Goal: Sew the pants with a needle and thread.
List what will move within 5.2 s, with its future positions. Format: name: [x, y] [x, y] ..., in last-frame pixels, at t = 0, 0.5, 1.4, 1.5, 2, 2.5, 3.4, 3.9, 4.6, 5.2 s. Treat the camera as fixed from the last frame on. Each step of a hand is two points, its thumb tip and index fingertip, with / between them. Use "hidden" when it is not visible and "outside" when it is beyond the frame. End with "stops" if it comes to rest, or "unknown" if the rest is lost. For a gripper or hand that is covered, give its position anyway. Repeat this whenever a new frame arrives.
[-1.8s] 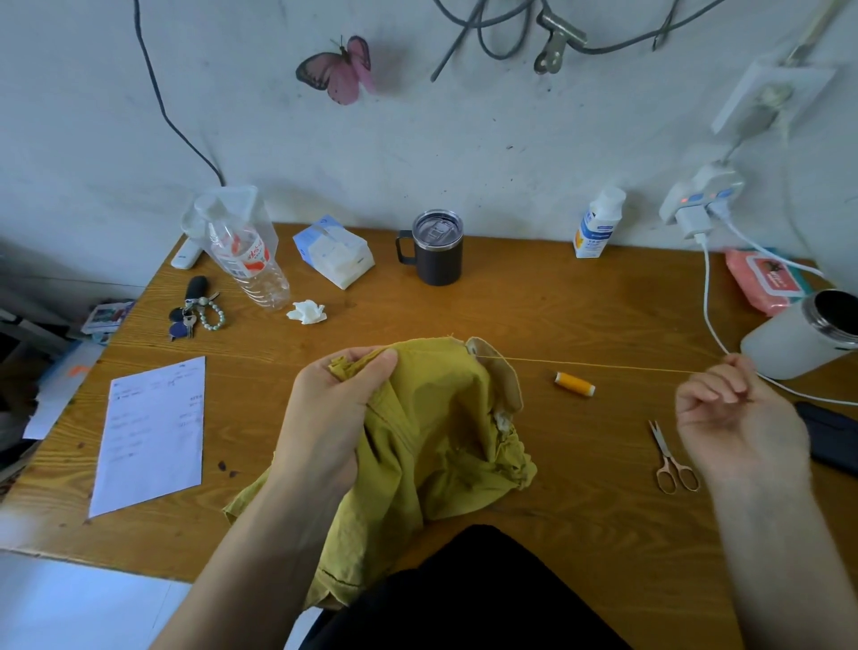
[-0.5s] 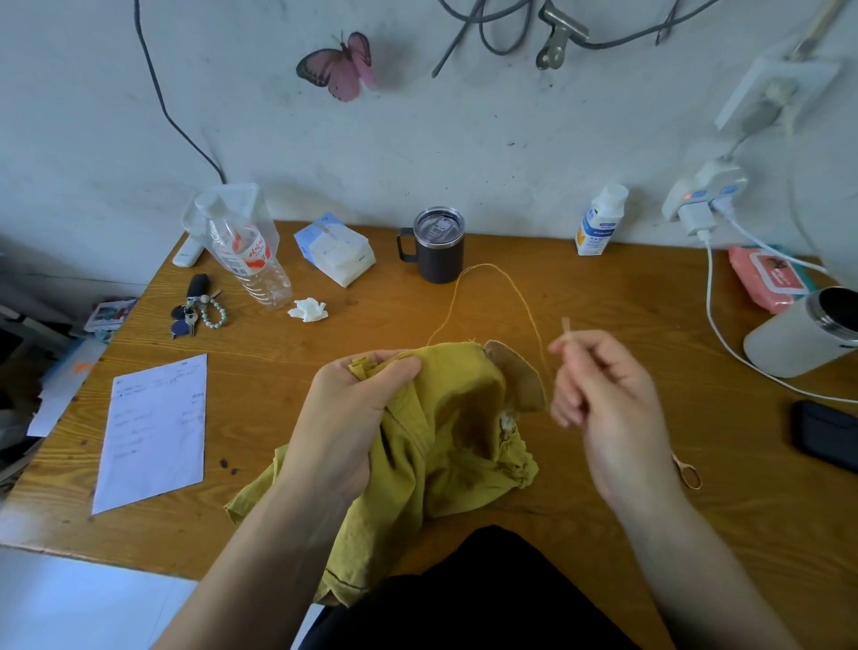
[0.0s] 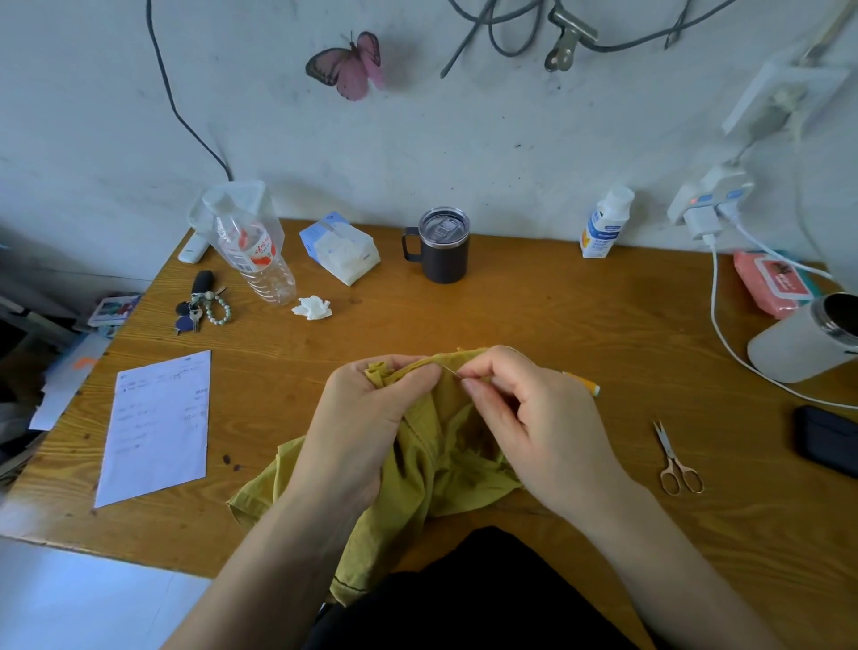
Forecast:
mustard yellow pants: [416, 456] [423, 457] [440, 466] [441, 466] [443, 462] [434, 461] [429, 463] stops
sewing needle with yellow thread: [453, 373] [463, 378] [476, 381] [477, 381] [479, 379] [487, 383] [490, 385] [484, 386] [474, 380] [468, 386]
left hand: [443, 363]/[458, 367] [447, 367]/[468, 373] [466, 380]/[472, 392] [467, 378]/[476, 389] [470, 376]/[478, 388] [471, 380]/[480, 390] [479, 398]/[483, 399] [477, 403]/[491, 402] [479, 401]/[494, 404] [484, 405]/[495, 408]
right hand: [462, 375]/[453, 378] [470, 377]/[453, 358] [472, 382]/[467, 390] [474, 380]/[468, 386] [481, 379]/[464, 374] [491, 385]/[473, 394] [494, 403]/[478, 404] [485, 404]/[477, 408] [487, 380]/[477, 385] [473, 380]/[470, 373]

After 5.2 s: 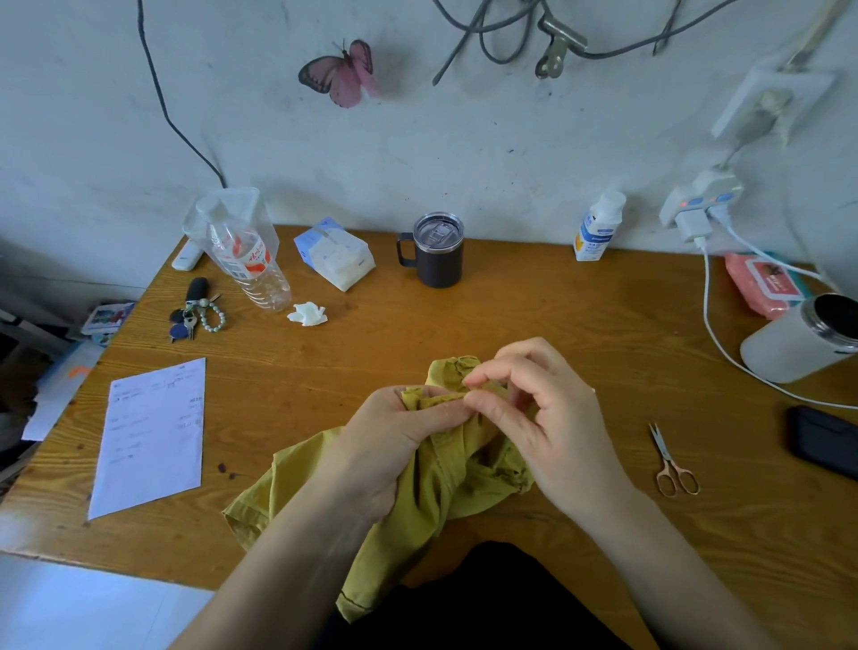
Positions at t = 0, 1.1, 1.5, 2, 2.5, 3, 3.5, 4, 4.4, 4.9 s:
mustard yellow pants: [424, 477] [426, 482] [419, 465] [404, 449] [402, 447] [402, 446] [415, 463] [413, 468] [416, 468] [423, 472]
sewing needle with yellow thread: [463, 393] [471, 394] [567, 314] [689, 348] [751, 377] [758, 378] [482, 375] [451, 384] [458, 386] [467, 389]
left hand: [478, 412]/[490, 414] [478, 404]/[487, 417] [446, 381]/[460, 387] [405, 356]/[419, 356] [397, 351]/[404, 351] [392, 347]/[397, 347] [432, 371]/[446, 376] [442, 374]/[454, 376] [443, 378]/[458, 380] [448, 386]/[460, 394]
right hand: [467, 387]/[465, 379] [478, 373]/[467, 386] [549, 328]/[536, 344] [682, 351]/[675, 355] [755, 384]/[750, 381] [761, 381]/[756, 379] [484, 374]/[479, 377] [459, 382]/[443, 381] [459, 387]/[444, 361] [468, 392]/[454, 394]

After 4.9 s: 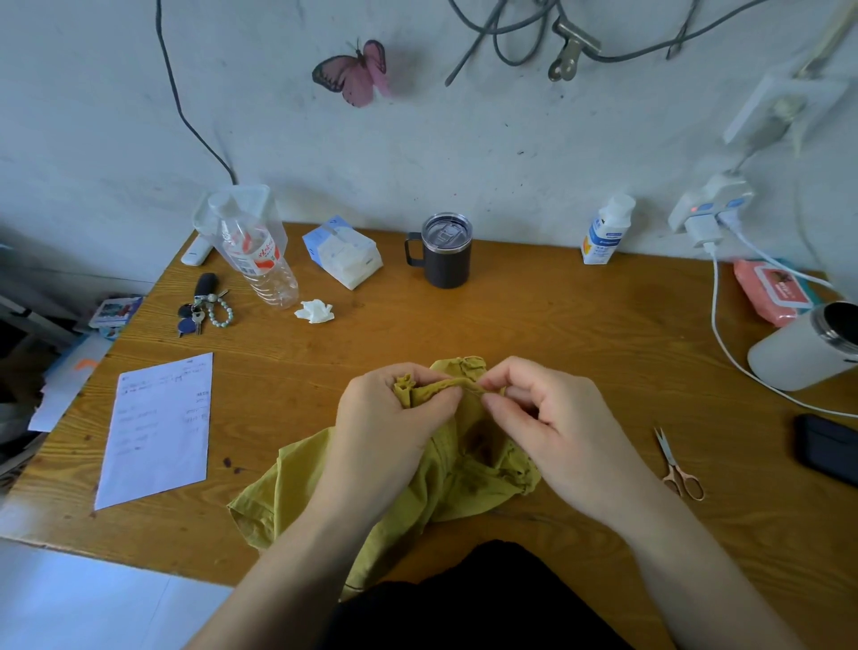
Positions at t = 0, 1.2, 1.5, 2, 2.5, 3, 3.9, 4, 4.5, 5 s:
mustard yellow pants: [432, 469] [430, 470] [423, 469] [424, 468] [424, 470] [423, 473] [421, 474] [417, 472] [426, 473] [398, 442]
sewing needle with yellow thread: [477, 387] [486, 390] [493, 392] [489, 389] [478, 387] [466, 386] [451, 388] [450, 385] [522, 312] [676, 320]
left hand: [458, 385]/[470, 392] [476, 394]/[482, 404] [484, 407]/[488, 406] [479, 410]/[483, 409] [479, 409]/[492, 411] [479, 409]/[489, 414] [476, 405]/[481, 411] [466, 401]/[473, 405] [461, 401]/[473, 407] [386, 348]/[391, 348]
right hand: [478, 391]/[464, 392] [491, 393]/[477, 407] [493, 411]/[485, 413] [500, 410]/[482, 413] [487, 393]/[486, 415] [489, 395]/[478, 377] [466, 371]/[458, 379] [462, 371]/[458, 374] [499, 327]/[480, 342] [661, 328]/[662, 326]

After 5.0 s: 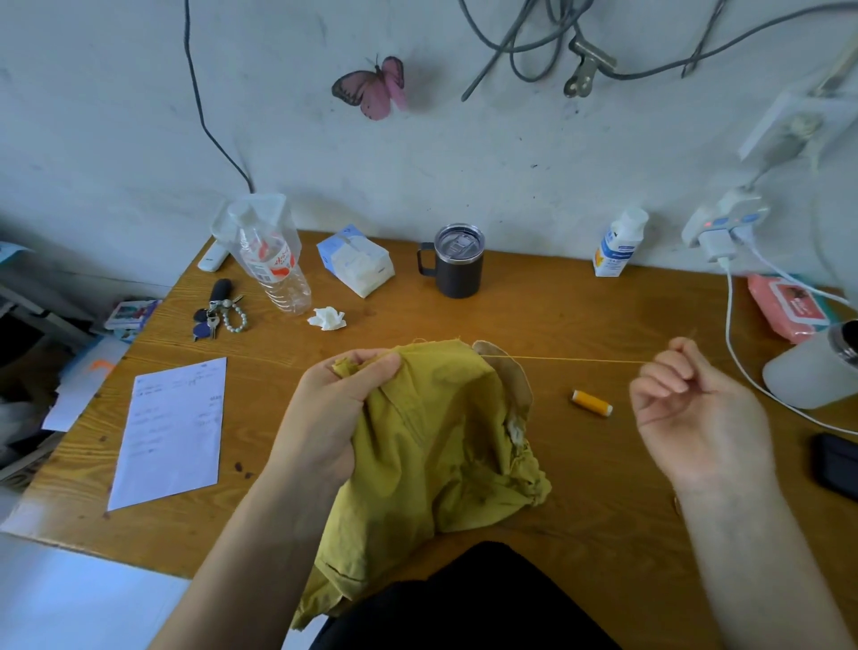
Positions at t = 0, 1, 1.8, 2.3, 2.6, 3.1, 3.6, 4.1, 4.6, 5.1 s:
mustard yellow pants: [413, 453] [421, 465] [425, 472] [436, 476] [436, 476] [446, 485] [435, 477] [426, 477] [428, 483] [431, 486]
sewing needle with yellow thread: [693, 336] [517, 370] [470, 389] [483, 400] [487, 392] [484, 396] [490, 398] [496, 402] [484, 404] [474, 406]
left hand: [402, 358]/[407, 359] [445, 380]/[457, 379] [457, 383]/[473, 385] [465, 393]/[482, 404] [464, 388]/[472, 397] [477, 393]/[483, 406] [479, 396]/[479, 409] [483, 421]/[488, 421] [489, 426]/[493, 425] [493, 430]/[499, 433]
right hand: [677, 345]/[678, 343] [527, 371]/[511, 382] [477, 394]/[471, 400] [482, 403]/[452, 382] [486, 395]/[477, 401] [479, 396]/[473, 400] [493, 398]/[479, 414] [504, 426]/[486, 424] [490, 410]/[493, 427] [489, 399]/[480, 403]

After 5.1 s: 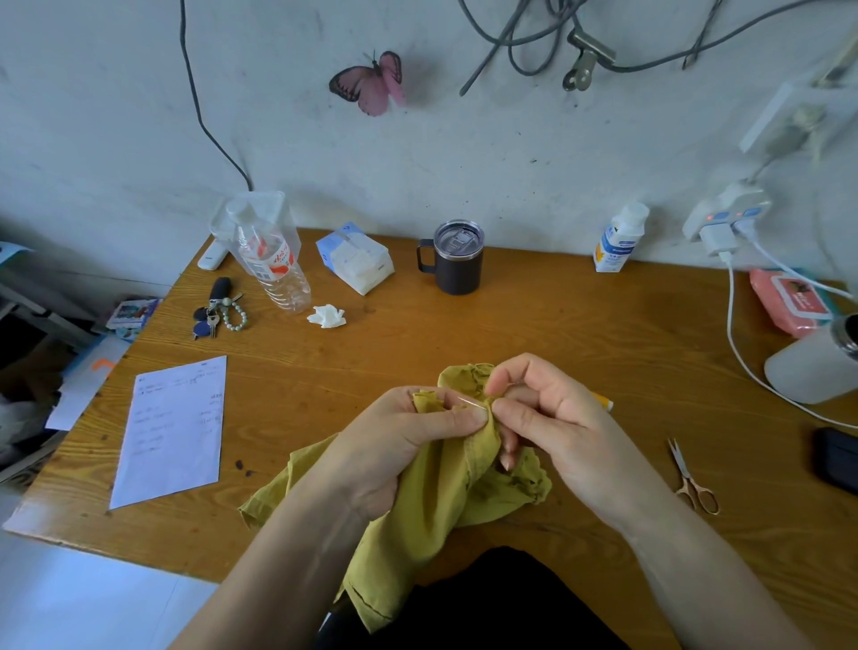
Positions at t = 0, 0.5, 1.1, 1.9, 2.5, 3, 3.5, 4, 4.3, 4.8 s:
mustard yellow pants: [429, 482] [426, 478] [433, 482] [420, 449] [411, 444] [412, 444] [416, 460] [421, 463] [428, 471] [431, 468]
sewing needle with yellow thread: [472, 402] [465, 397] [483, 384] [662, 330] [714, 348] [654, 336] [446, 374] [456, 380] [466, 402] [477, 386]
left hand: [490, 426]/[497, 429] [481, 414]/[485, 414] [493, 391]/[498, 404] [413, 347]/[423, 354] [381, 338]/[384, 345] [406, 354]/[409, 353] [435, 368]/[448, 367] [443, 376]/[463, 375] [454, 394]/[472, 402] [453, 383]/[459, 392]
right hand: [487, 396]/[478, 400] [466, 391]/[471, 389] [495, 376]/[481, 382] [650, 339]/[651, 339] [705, 354]/[703, 352] [645, 346]/[642, 352] [460, 376]/[448, 376] [466, 379]/[455, 374] [476, 400]/[443, 338] [481, 388]/[470, 390]

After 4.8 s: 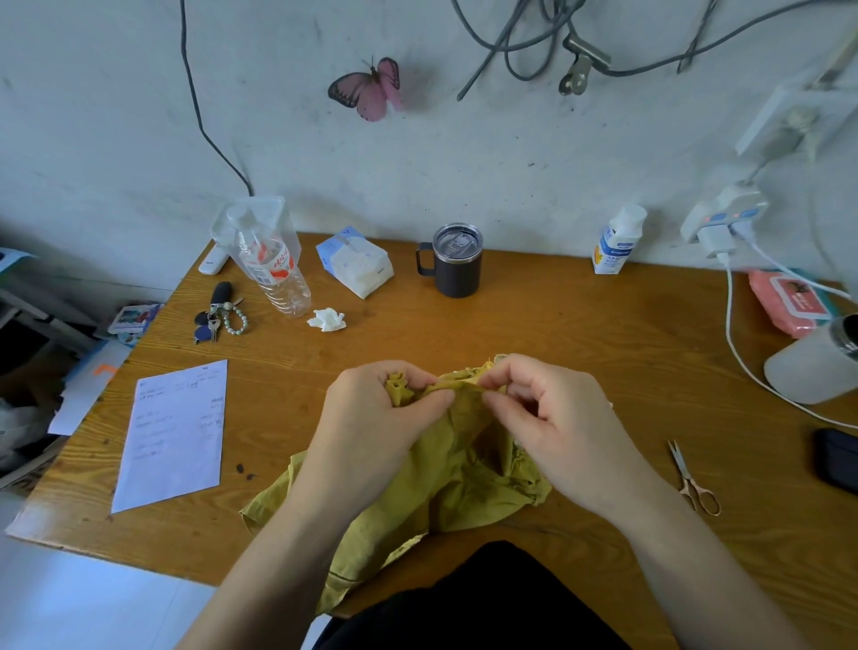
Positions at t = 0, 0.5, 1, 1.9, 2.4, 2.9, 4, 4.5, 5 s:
mustard yellow pants: [429, 469] [432, 473] [422, 469] [428, 478] [429, 485] [433, 485] [441, 485] [453, 484] [429, 461]
sewing needle with yellow thread: [475, 387] [470, 389] [482, 395] [470, 397] [463, 403] [467, 404] [487, 387] [531, 343] [631, 327]
left hand: [451, 384]/[456, 393] [467, 392]/[472, 402] [469, 405]/[470, 411] [479, 415]/[477, 420] [481, 419]/[479, 427] [491, 413]/[489, 420] [499, 404]/[494, 425] [495, 414]/[494, 434] [442, 367]/[451, 381]
right hand: [478, 389]/[467, 391] [473, 390]/[457, 386] [486, 410]/[475, 415] [480, 399]/[475, 410] [495, 396]/[481, 380] [477, 394]/[477, 393] [498, 377]/[486, 385] [521, 348]/[503, 357] [619, 335]/[620, 343]

